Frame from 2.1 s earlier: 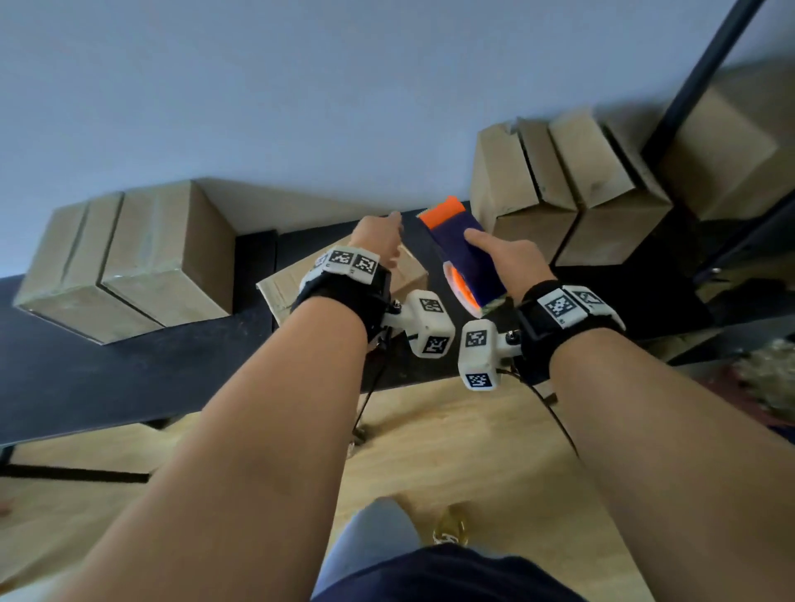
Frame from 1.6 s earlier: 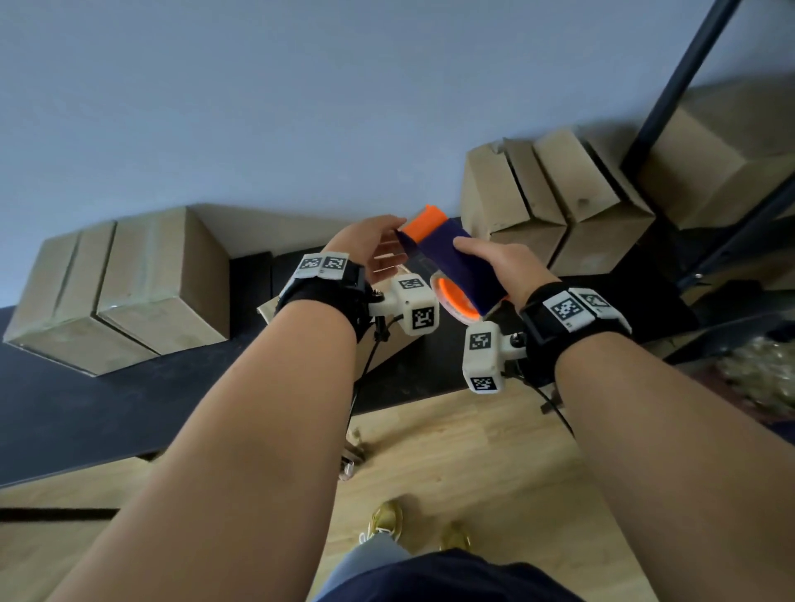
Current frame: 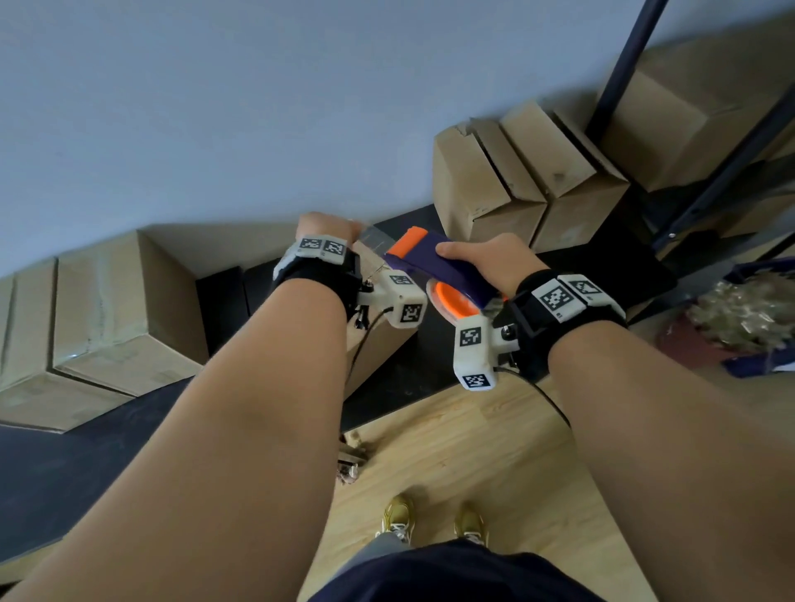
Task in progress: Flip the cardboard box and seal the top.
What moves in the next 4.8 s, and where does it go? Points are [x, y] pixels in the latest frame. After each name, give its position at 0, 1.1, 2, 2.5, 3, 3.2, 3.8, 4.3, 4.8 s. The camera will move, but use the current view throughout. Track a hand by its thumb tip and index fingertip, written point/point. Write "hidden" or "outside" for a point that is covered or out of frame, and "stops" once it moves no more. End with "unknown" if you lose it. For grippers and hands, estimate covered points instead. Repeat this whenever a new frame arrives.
small taped cardboard box: [373, 333] [373, 333] [310, 305] [320, 300] [318, 307] [318, 307] [319, 309] [329, 315] [337, 314]
blue and orange tape gun: [437, 266] [423, 272] [420, 272] [453, 296] [454, 298] [454, 298] [457, 301] [457, 317] [462, 319]
clear tape roll: [455, 302] [441, 306] [437, 306] [469, 330] [469, 335] [470, 333] [468, 338] [462, 354] [458, 354]
left hand: [367, 222]/[357, 232] [358, 234]/[354, 250] [357, 264]/[367, 267] [365, 273]/[367, 250] [394, 272]/[367, 244] [395, 273]/[367, 244] [395, 274]/[369, 246] [402, 275]/[367, 248] [410, 280]/[367, 249]
right hand: [438, 247]/[455, 268] [418, 251]/[442, 271] [418, 254]/[442, 268] [452, 281]/[471, 299] [455, 282]/[473, 299] [457, 280]/[474, 297] [458, 287]/[477, 306] [460, 306]/[473, 334] [464, 307]/[470, 332]

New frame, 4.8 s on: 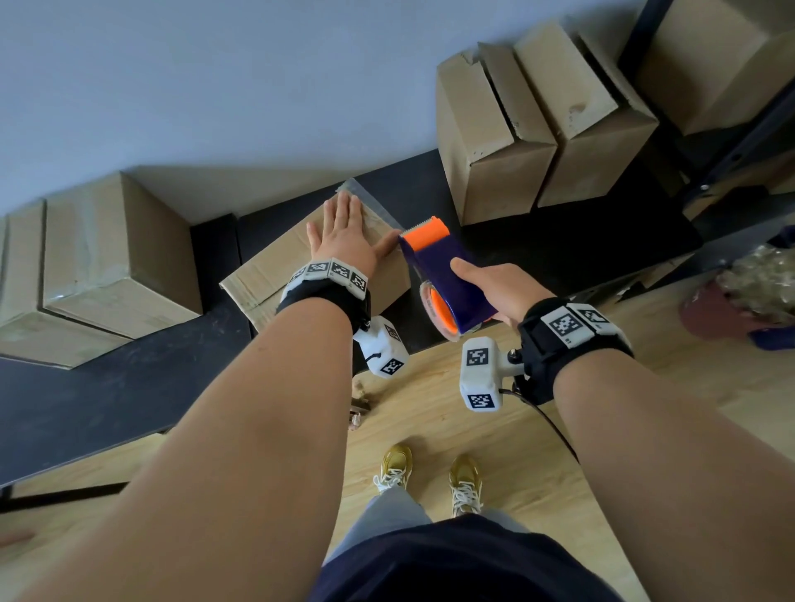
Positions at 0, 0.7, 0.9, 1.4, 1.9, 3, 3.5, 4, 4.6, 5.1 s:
blue and orange tape gun: [445, 273] [447, 269] [444, 270] [448, 272] [437, 281] [452, 265] [454, 253] [445, 249] [439, 235] [460, 246]
clear tape roll: [439, 310] [443, 307] [444, 308] [448, 310] hidden [444, 304] [446, 287] [444, 285] [436, 267] [457, 283]
right hand: [446, 260]/[454, 287] [451, 260]/[451, 276] [445, 259]/[447, 278] [448, 265]/[453, 281] [442, 282]/[452, 307] [453, 251]/[444, 268] [457, 233]/[452, 262] [444, 228]/[442, 257] [443, 209]/[439, 234] [460, 222]/[455, 250]

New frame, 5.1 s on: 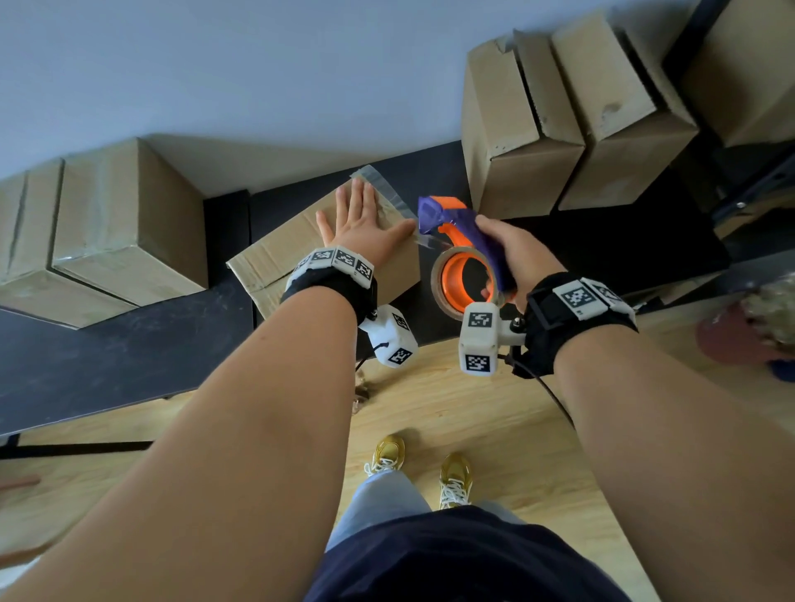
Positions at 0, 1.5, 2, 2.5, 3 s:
blue and orange tape gun: [470, 243] [471, 259] [473, 259] [452, 254] [431, 246]
clear tape roll: [463, 282] [457, 299] [449, 293] [432, 285] [423, 276]
left hand: [411, 222]/[368, 184] [425, 227]/[367, 183] [428, 236]/[367, 184] [423, 240]/[366, 185] [421, 230]/[369, 185]
right hand: [472, 218]/[464, 247] [473, 254]/[465, 268] [468, 248]/[470, 265] [446, 233]/[461, 262] [435, 230]/[454, 253]

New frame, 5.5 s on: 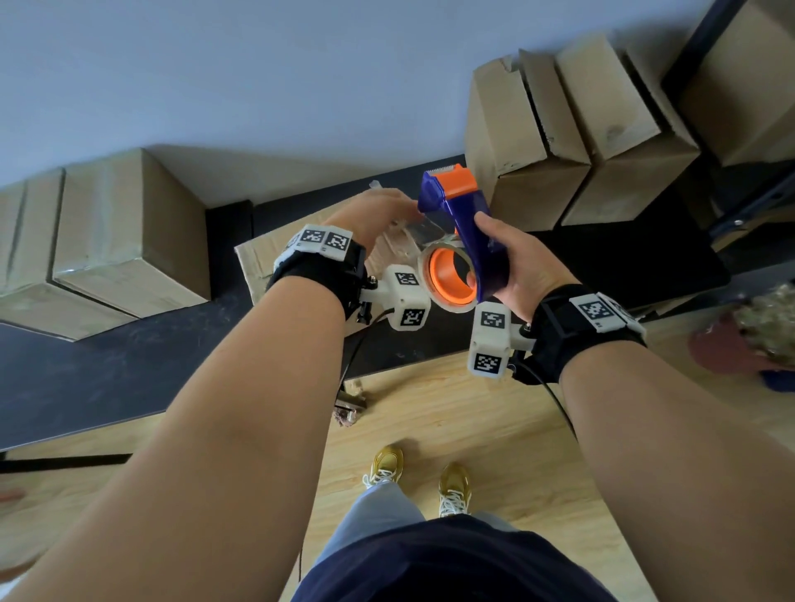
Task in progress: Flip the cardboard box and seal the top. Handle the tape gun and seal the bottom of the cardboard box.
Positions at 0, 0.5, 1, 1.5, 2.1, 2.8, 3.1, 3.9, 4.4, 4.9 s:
small taped cardboard box: [298, 245] [298, 245] [298, 245] [345, 285] [334, 243] [331, 218] [343, 197] [307, 212] stops
blue and orange tape gun: [470, 228] [466, 213] [488, 197] [516, 168] [509, 175] [515, 149] [570, 108] [558, 142] [500, 185] [503, 196]
clear tape roll: [448, 274] [450, 263] [460, 241] [486, 217] [487, 223] [488, 203] [529, 172] [524, 203] [476, 239] [483, 246]
left hand: [425, 219]/[420, 215] [422, 205]/[411, 210] [401, 223]/[419, 188] [412, 239]/[397, 226] [407, 252]/[390, 203] [386, 251]/[392, 200] [344, 234]/[380, 200] [459, 174]/[469, 241] [447, 202]/[448, 206] [440, 209]/[443, 213]
right hand: [473, 219]/[460, 229] [473, 203]/[462, 217] [495, 180]/[479, 192] [533, 149]/[514, 178] [515, 147]/[500, 175] [523, 130]/[509, 152] [586, 94]/[565, 114] [574, 122]/[544, 149] [506, 173]/[489, 194] [509, 178]/[488, 202]

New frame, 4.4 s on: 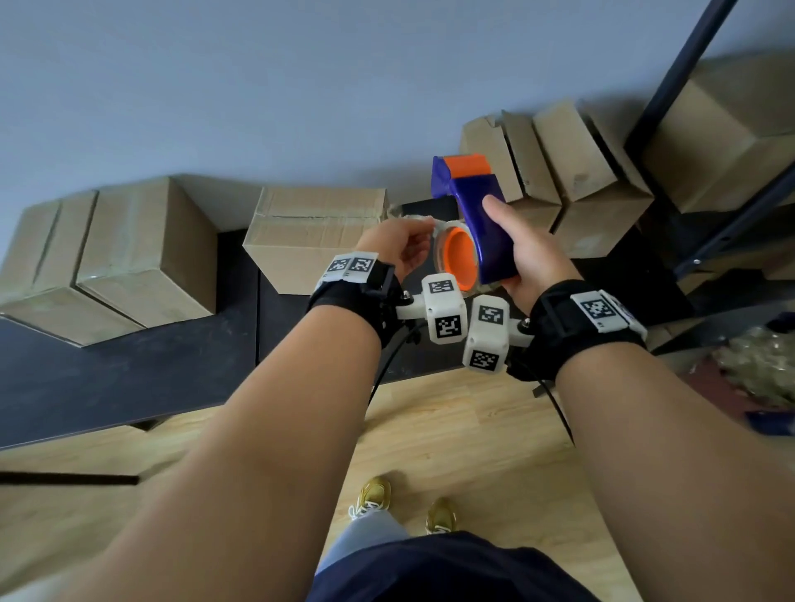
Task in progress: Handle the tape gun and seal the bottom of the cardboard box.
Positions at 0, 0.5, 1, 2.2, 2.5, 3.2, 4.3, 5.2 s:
blue and orange tape gun: [476, 213] [480, 224] [466, 226] [451, 225] [451, 228] [447, 231] [444, 229] [452, 234]
clear tape roll: [456, 258] [464, 266] [454, 267] [440, 274] [443, 276] [441, 279] [426, 276] [411, 272]
left hand: [434, 228]/[433, 231] [428, 235]/[430, 238] [419, 235]/[418, 233] [407, 218]/[395, 246] [408, 238]/[407, 246] [381, 225]/[358, 201] [368, 209]/[362, 189] [357, 202]/[355, 181]
right hand: [480, 203]/[468, 222] [483, 208]/[469, 229] [461, 209]/[451, 240] [452, 223]/[448, 220] [455, 224]/[449, 222] [449, 222]/[445, 223] [426, 231]/[430, 234] [430, 260]/[436, 243]

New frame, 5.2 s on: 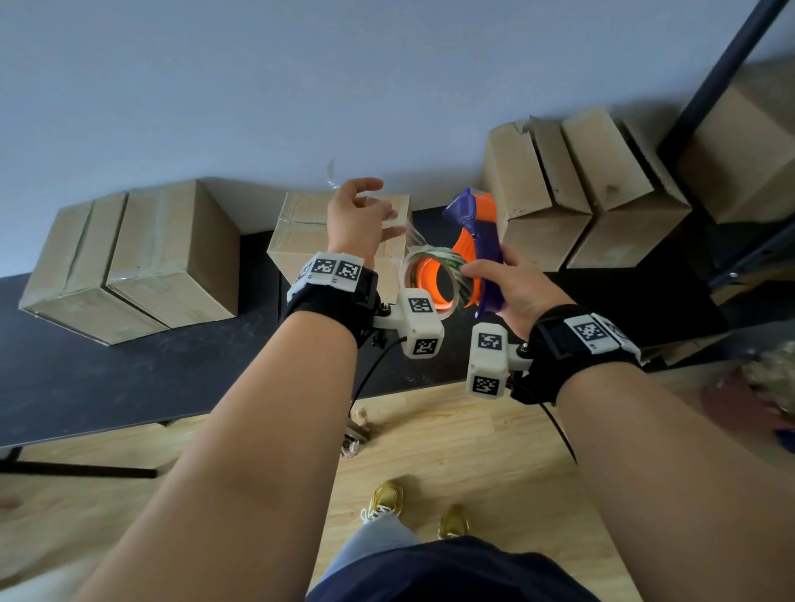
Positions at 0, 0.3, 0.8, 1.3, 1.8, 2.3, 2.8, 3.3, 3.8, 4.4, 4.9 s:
blue and orange tape gun: [481, 245] [485, 239] [483, 245] [494, 295] [507, 300] [487, 324] [454, 325] [423, 320] [407, 322] [410, 321] [427, 318]
clear tape roll: [435, 281] [446, 278] [443, 288] [444, 307] [445, 339] stops
left hand: [385, 210]/[382, 188] [409, 234]/[405, 193] [437, 247]/[406, 197] [449, 286]/[446, 242] [441, 273]/[450, 260] [425, 273]/[435, 267] [399, 312]/[414, 299] [388, 309]/[391, 311] [384, 320]/[389, 311] [382, 320]/[380, 314] [368, 333]/[377, 321]
right hand: [457, 271]/[464, 253] [464, 257]/[468, 247] [453, 264]/[469, 249] [481, 296]/[498, 287] [508, 281]/[514, 278] [481, 304]/[486, 299] [444, 312]/[452, 311] [420, 316]/[428, 316] [419, 306]/[423, 304] [418, 303]/[429, 304] [423, 299]/[442, 310]

